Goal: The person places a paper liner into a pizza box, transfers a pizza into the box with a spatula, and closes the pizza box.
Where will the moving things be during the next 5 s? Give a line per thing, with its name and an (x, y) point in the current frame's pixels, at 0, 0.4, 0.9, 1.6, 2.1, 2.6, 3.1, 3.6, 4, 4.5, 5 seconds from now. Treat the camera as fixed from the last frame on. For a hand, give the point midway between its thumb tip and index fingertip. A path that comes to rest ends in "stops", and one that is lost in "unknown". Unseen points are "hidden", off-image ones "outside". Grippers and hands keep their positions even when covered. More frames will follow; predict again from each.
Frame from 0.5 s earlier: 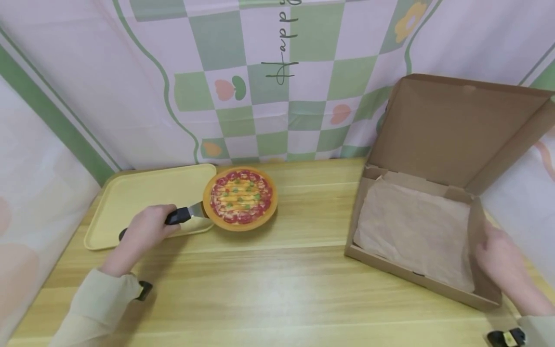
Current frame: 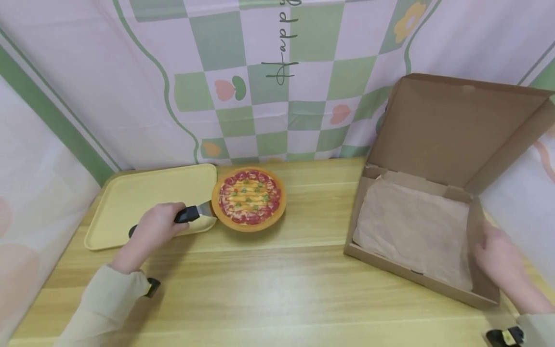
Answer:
round pizza: (249, 199) (248, 198) (260, 200) stops
metal spatula with black handle: (199, 210) (199, 211) (209, 211) stops
left hand: (196, 223) (197, 223) (207, 223) (206, 221) (208, 220) (207, 220) (208, 220) stops
right hand: (493, 230) (482, 227) (480, 226) (453, 217) (437, 215) (424, 213) (410, 211) (396, 207) (385, 207) (372, 203) (358, 203)

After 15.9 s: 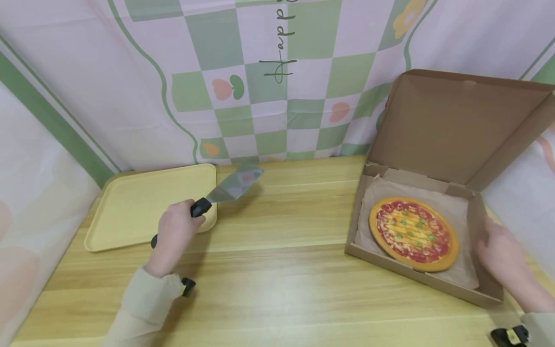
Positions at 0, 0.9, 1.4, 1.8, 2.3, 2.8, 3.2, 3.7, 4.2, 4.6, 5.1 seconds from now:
metal spatula with black handle: (210, 200) (186, 203) (171, 206) (163, 207) (162, 209) (160, 211) (157, 213) (157, 215) (159, 214) (163, 212) (163, 212)
left hand: (211, 218) (186, 221) (173, 225) (165, 227) (165, 228) (162, 229) (160, 232) (160, 232) (161, 227) (184, 211) (221, 214)

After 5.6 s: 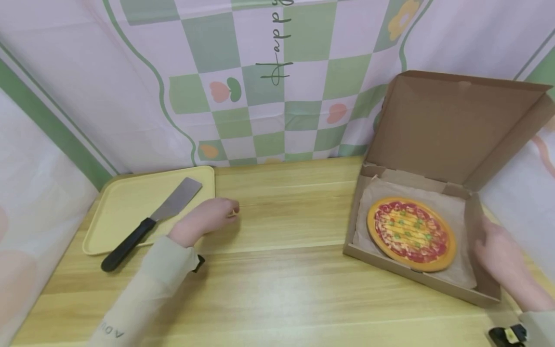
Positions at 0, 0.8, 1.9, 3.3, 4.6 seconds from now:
cardboard pizza box: (428, 191) (428, 191) (428, 191) (428, 191) (416, 189)
left hand: (249, 215) (285, 216) (346, 199) (371, 201) (361, 207)

